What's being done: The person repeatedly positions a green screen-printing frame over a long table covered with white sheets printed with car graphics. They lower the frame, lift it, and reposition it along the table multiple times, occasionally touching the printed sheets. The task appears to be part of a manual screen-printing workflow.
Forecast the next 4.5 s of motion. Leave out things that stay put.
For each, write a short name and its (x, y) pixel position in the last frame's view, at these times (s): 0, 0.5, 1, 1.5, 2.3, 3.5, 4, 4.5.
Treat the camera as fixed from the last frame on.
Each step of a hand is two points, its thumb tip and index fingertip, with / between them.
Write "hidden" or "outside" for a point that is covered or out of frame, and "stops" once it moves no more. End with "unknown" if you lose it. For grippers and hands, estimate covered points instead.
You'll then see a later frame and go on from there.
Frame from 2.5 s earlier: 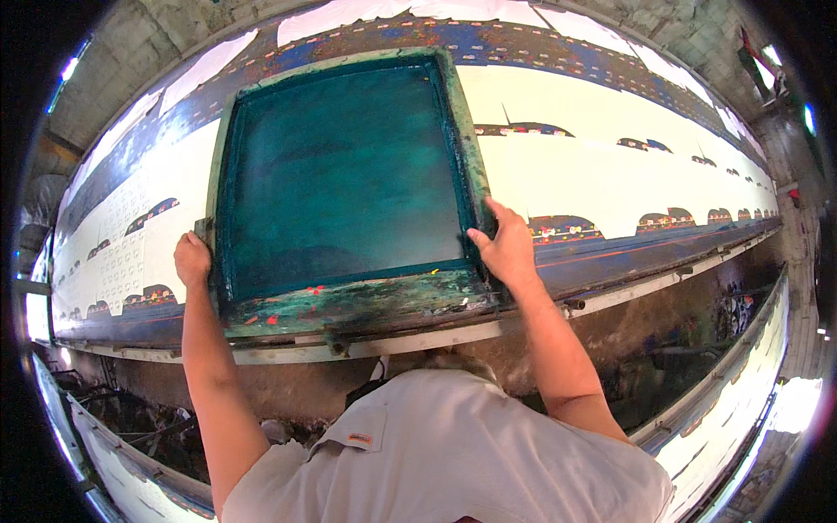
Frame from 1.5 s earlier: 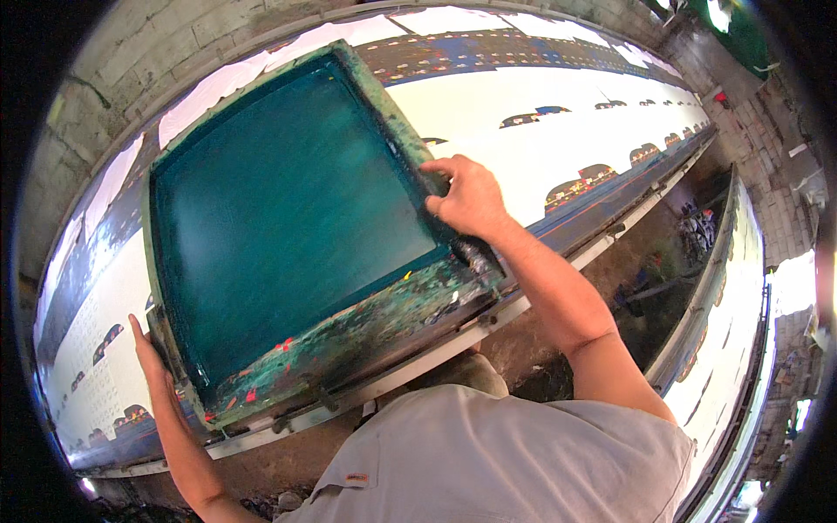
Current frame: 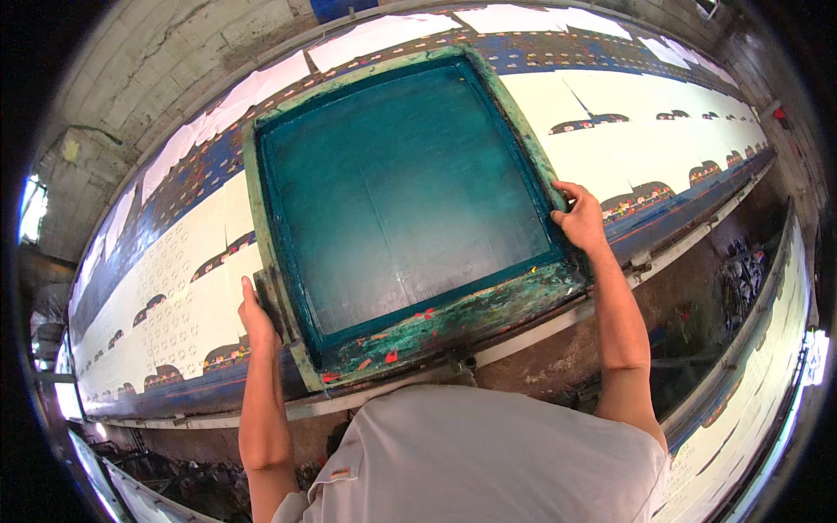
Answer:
green screen-printing frame: (399, 209) (403, 213) (413, 203) (415, 205) (408, 215) (411, 225) (407, 215) (408, 205)
long paint-stained squeegee: (451, 322) (440, 326) (445, 308) (443, 313) (386, 153) (381, 108) (404, 196) (441, 304)
left hand: (242, 278)/(271, 283) (257, 275)/(280, 288) (273, 266)/(289, 283) (279, 261)/(286, 270) (272, 280)/(276, 285) (267, 286)/(274, 297) (270, 272)/(278, 284) (270, 261)/(276, 273)
right hand: (553, 214)/(555, 184) (527, 255)/(519, 223) (464, 309)/(441, 297) (466, 315)/(436, 303) (391, 158)/(371, 152) (383, 106)/(368, 105) (412, 200)/(395, 196) (445, 312)/(426, 297)

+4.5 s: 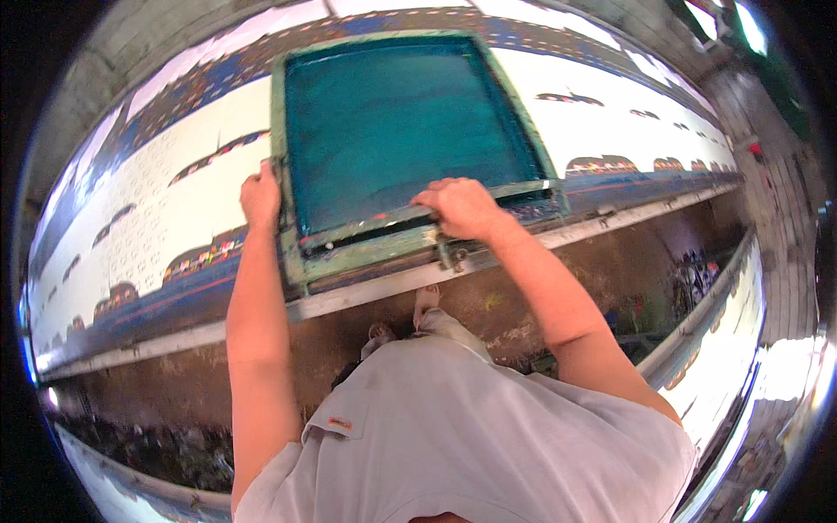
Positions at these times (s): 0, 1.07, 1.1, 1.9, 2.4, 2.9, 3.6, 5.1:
green screen-printing frame: (403, 141) (361, 162) (361, 162) (409, 127) stops
long paint-stained squeegee: (434, 213) (477, 213) stops
left hand: (268, 159)/(267, 178) (223, 188)/(220, 203) (222, 189)/(220, 204) (496, 101)/(497, 66) (569, 146)/(559, 120) (571, 151)/(560, 127) (574, 149)/(562, 126) (584, 198)/(580, 205)
right hand: (437, 220)/(421, 204) (578, 201)/(577, 193) (579, 201)/(578, 192) (615, 158)/(618, 154) (617, 115)/(624, 103) (607, 118)/(615, 106) (583, 112)/(581, 88) (570, 183)/(571, 146)

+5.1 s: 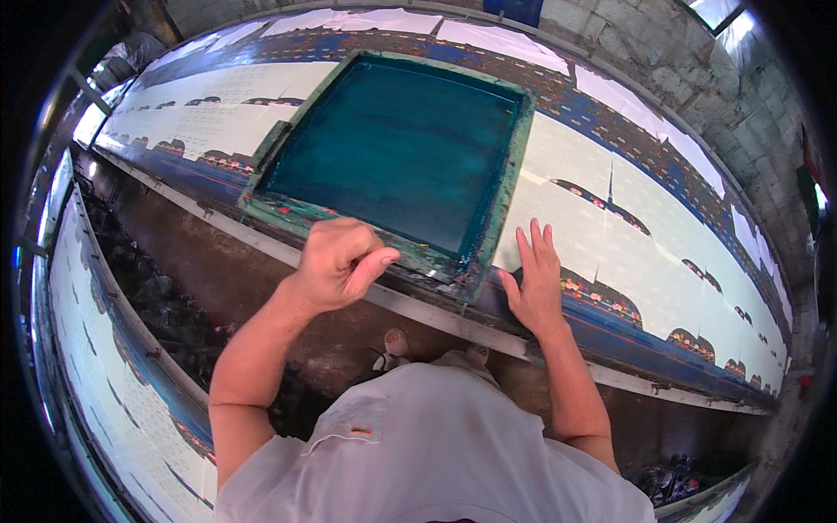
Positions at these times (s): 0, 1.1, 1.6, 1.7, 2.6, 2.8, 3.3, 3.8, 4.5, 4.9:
green screen-printing frame: (395, 163) (395, 156) (408, 165) (406, 164) (597, 219) (628, 241) (644, 259) (651, 266) (651, 272) (644, 260)
long paint-stained squeegee: (356, 238) (351, 246) (358, 258) (353, 256) (582, 309) (614, 334) (637, 354) (639, 361) (647, 356) (653, 342)
left hand: (396, 255)/(378, 258) (273, 138)/(267, 131) (277, 122)/(275, 145) (276, 119)/(276, 144) (446, 94)/(451, 136) (508, 130)/(510, 168) (556, 186)/(556, 217) (571, 200)/(568, 226) (568, 208)/(554, 225) (586, 219)/(561, 230)
right hand: (503, 273)/(521, 230) (479, 254)/(510, 229) (483, 245)/(504, 222) (483, 241)/(504, 217) (677, 299)/(686, 279) (686, 321)/(696, 303) (692, 344)/(702, 327) (693, 346)/(702, 330) (660, 376)/(663, 360) (663, 354)/(658, 338)

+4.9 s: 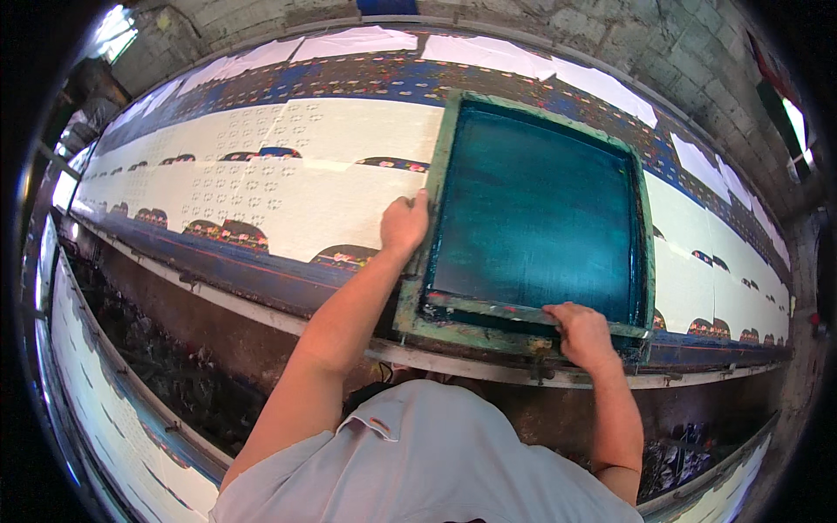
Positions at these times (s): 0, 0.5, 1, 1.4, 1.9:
green screen-printing frame: (539, 220) (530, 219) (529, 222) (521, 230) (520, 227)
long paint-stained squeegee: (539, 318) (531, 327) (546, 230) (553, 149) (547, 127)
left hand: (424, 190)/(411, 209) (433, 192)/(419, 199) (419, 193)/(411, 203) (412, 195)/(402, 208) (406, 204)/(397, 216)
right hand: (564, 331)/(548, 311) (561, 344)/(543, 318) (566, 242)/(549, 223) (567, 161)/(552, 142) (567, 137)/(554, 121)

